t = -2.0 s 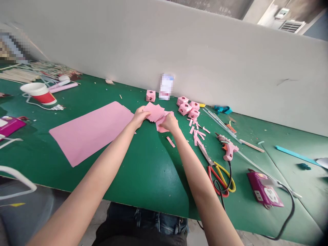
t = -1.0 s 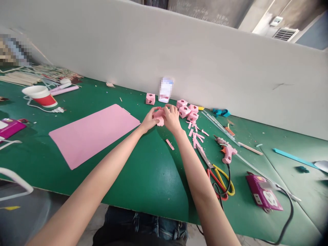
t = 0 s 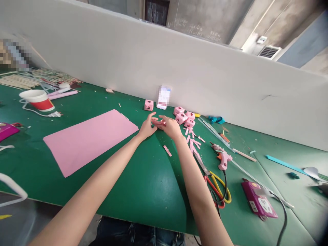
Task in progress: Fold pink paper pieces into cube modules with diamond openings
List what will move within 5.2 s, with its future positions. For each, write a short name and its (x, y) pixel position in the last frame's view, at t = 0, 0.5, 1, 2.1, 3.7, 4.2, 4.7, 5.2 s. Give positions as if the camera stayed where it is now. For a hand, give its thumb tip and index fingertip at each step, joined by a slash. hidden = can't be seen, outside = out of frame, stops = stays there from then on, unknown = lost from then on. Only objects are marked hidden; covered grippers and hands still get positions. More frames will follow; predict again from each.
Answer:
left hand: (155, 128)/(157, 113) (156, 129)/(160, 118) (161, 122)/(159, 116) (162, 120)/(159, 115) unknown
right hand: (160, 124)/(159, 118) (162, 125)/(166, 122) (157, 126)/(159, 125) (163, 128)/(163, 125) (166, 129)/(164, 123) (161, 130)/(160, 126) (164, 130)/(163, 122) (165, 128)/(164, 122)

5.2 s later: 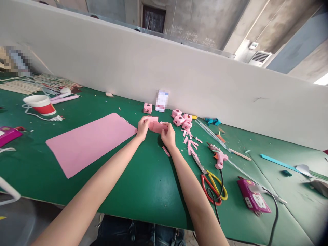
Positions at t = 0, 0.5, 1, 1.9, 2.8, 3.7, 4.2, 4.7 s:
left hand: (152, 117)/(151, 115) (161, 126)/(159, 121) (159, 130)/(159, 122) (156, 120)/(156, 121) (157, 121)/(156, 119) (159, 123)/(155, 118) (158, 123)/(155, 118) (158, 106)/(163, 100)
right hand: (164, 130)/(162, 124) (167, 125)/(166, 125) (166, 125)/(169, 122) (165, 124)/(163, 125) (157, 130)/(159, 128) (160, 132)/(162, 122) (161, 125)/(162, 124) (163, 123)/(162, 129)

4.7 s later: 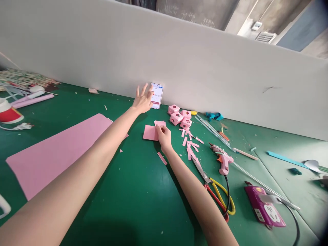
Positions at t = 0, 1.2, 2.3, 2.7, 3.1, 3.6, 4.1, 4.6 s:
stack of pink paper squares: (151, 133) (153, 122) (149, 120) (148, 119) (147, 119) (149, 121) stops
small bunch of pink paper squares: (160, 125) (160, 125) (160, 125) (160, 125) (158, 126) (160, 115) (161, 118) (161, 121)
left hand: (151, 103)/(156, 95) (153, 120)/(151, 115) (149, 117)/(146, 113) (148, 117)/(145, 113) (147, 117)/(144, 112) (149, 119)/(146, 113) (149, 120)/(150, 115) (146, 120)/(147, 113)
right hand: (157, 124)/(157, 131) (160, 116)/(161, 122) (163, 112)/(158, 105) (160, 116)/(160, 115) (156, 130)/(162, 125) (160, 119)/(162, 116) (154, 121)/(151, 117) (162, 127)/(163, 118)

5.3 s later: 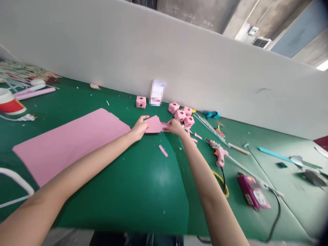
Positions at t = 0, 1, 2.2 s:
stack of pink paper squares: (153, 125) (156, 132) (156, 133)
left hand: (147, 128)/(149, 117) (151, 132)/(150, 120) (153, 125)/(152, 122)
right hand: (164, 123)/(166, 121) (164, 133)/(160, 128) (158, 137)/(158, 124)

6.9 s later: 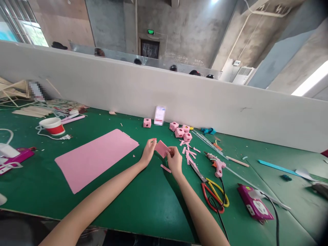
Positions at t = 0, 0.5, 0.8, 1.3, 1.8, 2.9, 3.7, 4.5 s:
stack of pink paper squares: (162, 149) (162, 149) (160, 151) (159, 152) (160, 160) stops
left hand: (156, 138)/(157, 140) (158, 150)/(162, 144) (157, 150)/(162, 146) (157, 149)/(161, 145) (160, 157)/(163, 149) (159, 157)/(164, 152) (160, 160)/(164, 152) (160, 156)/(163, 151)

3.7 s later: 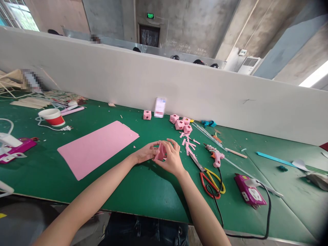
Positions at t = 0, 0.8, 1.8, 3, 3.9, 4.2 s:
stack of pink paper squares: (160, 152) (160, 151) (160, 146) (160, 148) (155, 143) (154, 142)
single pink paper square: hidden hidden hidden (164, 145) (170, 141) (170, 142)
left hand: (160, 151)/(164, 144) (160, 147)/(163, 143) (158, 143)/(158, 142) (159, 147)/(161, 142) (162, 146)/(153, 133) (161, 147)/(154, 133)
right hand: (156, 158)/(159, 142) (158, 155)/(161, 141) (165, 147)/(162, 146) (166, 144)/(165, 148) (176, 140)/(174, 142) (175, 140)/(174, 142)

